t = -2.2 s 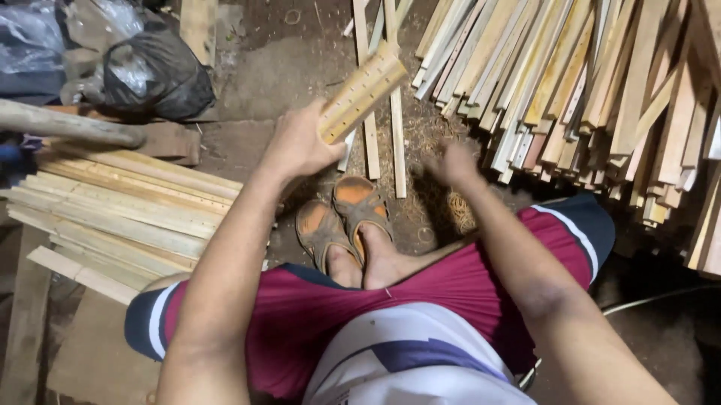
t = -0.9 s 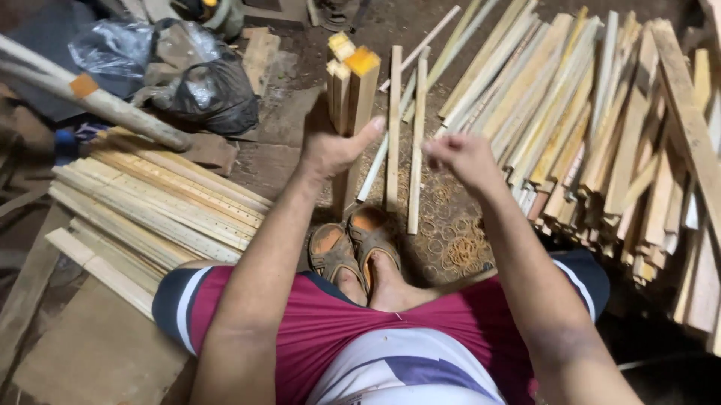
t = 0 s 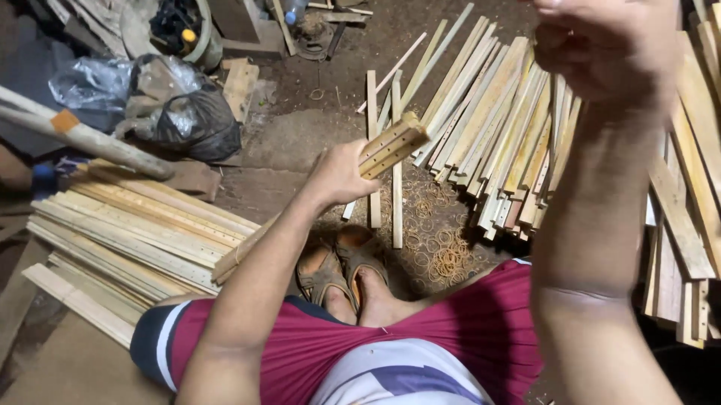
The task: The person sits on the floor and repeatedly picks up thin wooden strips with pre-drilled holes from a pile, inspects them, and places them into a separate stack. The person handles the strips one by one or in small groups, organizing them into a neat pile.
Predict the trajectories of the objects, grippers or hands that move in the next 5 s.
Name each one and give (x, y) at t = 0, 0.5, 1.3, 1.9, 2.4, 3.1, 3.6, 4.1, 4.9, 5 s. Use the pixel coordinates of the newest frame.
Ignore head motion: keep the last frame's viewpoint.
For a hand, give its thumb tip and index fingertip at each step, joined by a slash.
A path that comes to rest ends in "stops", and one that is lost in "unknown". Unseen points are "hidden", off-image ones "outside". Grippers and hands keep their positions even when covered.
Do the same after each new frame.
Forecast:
banded bundle of wooden strips: (327, 191) (361, 179) (352, 149) (277, 199) (143, 282) (106, 296) (112, 281) stops
yellowish drilled wooden strip: (397, 174) (397, 174) (397, 174) (397, 174) (397, 174) (397, 174) (397, 174) (407, 148) (349, 130) (340, 126)
rubber band: (391, 135) (396, 138) (360, 97) hidden hidden hidden hidden hidden hidden hidden
left hand: (378, 187)/(374, 159) (420, 180)/(414, 156) (377, 121)/(367, 102) (253, 160)/(258, 166) (170, 261)/(150, 274) (123, 290)/(110, 316) (302, 191)/(332, 204) (369, 175)/(370, 177) (351, 137)/(353, 151) (344, 143)/(346, 154)
right hand: (540, 9)/(590, 36) (399, 123)/(394, 133) (396, 128)/(400, 114) (325, 268)/(331, 258) (209, 329)/(214, 309) (257, 312)/(262, 303) (343, 178)/(336, 193) (388, 230)/(403, 228) (376, 193)/(378, 200) (372, 197)/(383, 198)

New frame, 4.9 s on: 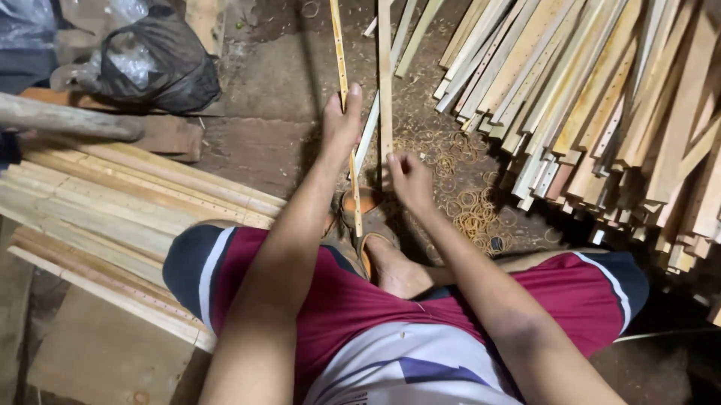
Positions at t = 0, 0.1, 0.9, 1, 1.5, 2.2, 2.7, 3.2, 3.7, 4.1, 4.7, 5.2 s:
yellowish drilled wooden strip: (345, 101) (335, 94) (332, 111) (331, 110) hidden hidden hidden hidden hidden hidden hidden hidden
pale drilled wooden strip: hidden hidden hidden hidden hidden hidden hidden (478, 47) (489, 39) (473, 32) hidden hidden
bundle of drilled wooden strips: hidden hidden hidden hidden (339, 116) (297, 96) (287, 65) (299, 67) (308, 66) (317, 65) (314, 69) (310, 58)
left hand: (352, 87)/(356, 103) (344, 94)/(346, 105) (337, 98)/(343, 113) (337, 100)/(343, 114) (335, 91)/(342, 104) (315, 86)/(315, 107) (315, 89)/(315, 117) (327, 90)/(328, 108) (333, 94)/(331, 113) (337, 94)/(334, 115) (339, 99)/(326, 100) (338, 99)/(325, 99)
right hand: (385, 158)/(387, 164) (380, 156)/(393, 156) (400, 165)/(412, 163) (401, 152)/(405, 160) (353, 200)/(350, 181) (398, 137)/(397, 145) (406, 53)/(415, 58) (449, 66)/(464, 81) (447, 77)/(452, 89) (428, 108)/(433, 112) (345, 208)/(339, 189) (457, 96)/(459, 99)

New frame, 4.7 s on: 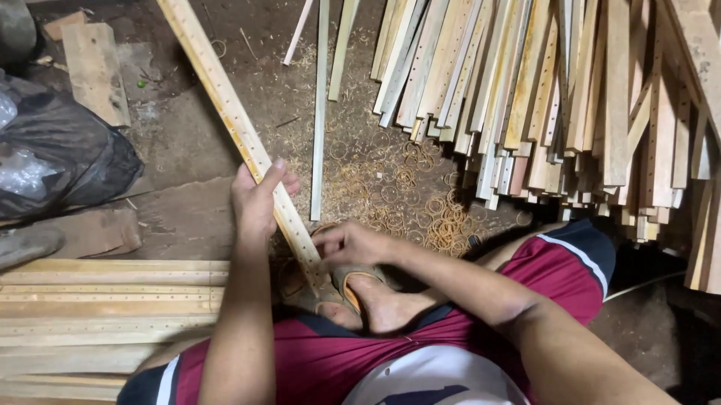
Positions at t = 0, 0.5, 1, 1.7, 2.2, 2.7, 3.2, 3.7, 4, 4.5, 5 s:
pinkish drilled wooden strip: (421, 62) (425, 45) (354, 95) hidden hidden hidden hidden hidden hidden hidden hidden
cream drilled wooden strip: hidden hidden (398, 71) (398, 71) (398, 71) (398, 71) (398, 71) (398, 71) (401, 40) (397, 55) (359, 115)
bundle of drilled wooden strips: (242, 135) (234, 126) (260, 140) (259, 156) (245, 158) (214, 152) (221, 150) (219, 141) (227, 161) (236, 151) (255, 148)
left hand: (280, 159)/(267, 159) (279, 162)/(265, 163) (293, 159)/(277, 154) (279, 162)/(272, 161) (269, 167)/(277, 151) (287, 174)/(276, 149) (277, 161)/(267, 169) (290, 169)/(277, 178) (290, 185)/(278, 191) (299, 181)/(290, 187) (311, 178)/(301, 180)
right hand: (320, 274)/(308, 254) (402, 107)/(404, 108) (376, 185)/(373, 181) (323, 291)/(321, 259) (340, 293)/(330, 264) (341, 275)/(327, 239) (397, 149)/(396, 155) (360, 147)/(372, 119) (373, 87)/(380, 87) (373, 142)/(368, 125) (369, 221)/(355, 188)

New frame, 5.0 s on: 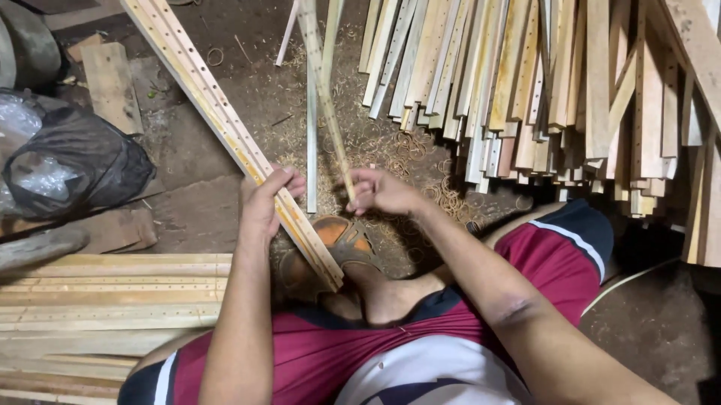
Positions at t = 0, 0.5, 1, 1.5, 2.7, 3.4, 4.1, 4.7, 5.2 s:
light drilled wooden strip: hidden hidden (480, 72) (408, 110) hidden hidden hidden hidden hidden
bundle of drilled wooden strips: (237, 141) (216, 148) (249, 141) (271, 150) (218, 233) (213, 231) (250, 218) (307, 252) (309, 187)
rubber band: hidden hidden hidden hidden hidden hidden (399, 174) (350, 219) (306, 228)
left hand: (291, 166)/(284, 169) (279, 164)/(267, 163) (306, 162)/(295, 163) (310, 160)/(305, 156) (186, 193)/(183, 196) (170, 213)/(177, 188) (294, 221)/(268, 198) (363, 256)/(341, 229) (330, 213)/(329, 183)
right hand: (353, 207)/(340, 176) (309, 266)/(308, 196) (452, 124)/(445, 113) (404, 202)/(407, 174) (334, 309)/(327, 265) (329, 299)/(316, 269) (393, 173)/(394, 174) (349, 201)/(338, 210) (369, 237)/(348, 232)

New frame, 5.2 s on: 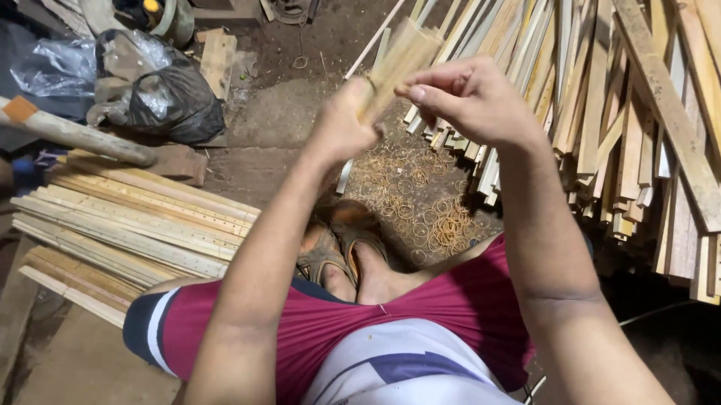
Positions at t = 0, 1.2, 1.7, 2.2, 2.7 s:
bundle of drilled wooden strips: (366, 107) (301, 149) (313, 139) (326, 142) (340, 176)
rubber band: (374, 84) hidden (313, 244) (305, 252) hidden
rubber band: hidden hidden (417, 174) (355, 126) (367, 102)
left hand: (374, 132)/(380, 109) (332, 142)/(320, 129) (351, 139)/(337, 122) (373, 143)/(355, 122) (376, 207)/(363, 189)
right hand: (411, 98)/(397, 101) (414, 176)/(415, 185) (417, 175)/(417, 175) (357, 126)/(357, 126) (379, 77)/(378, 90)

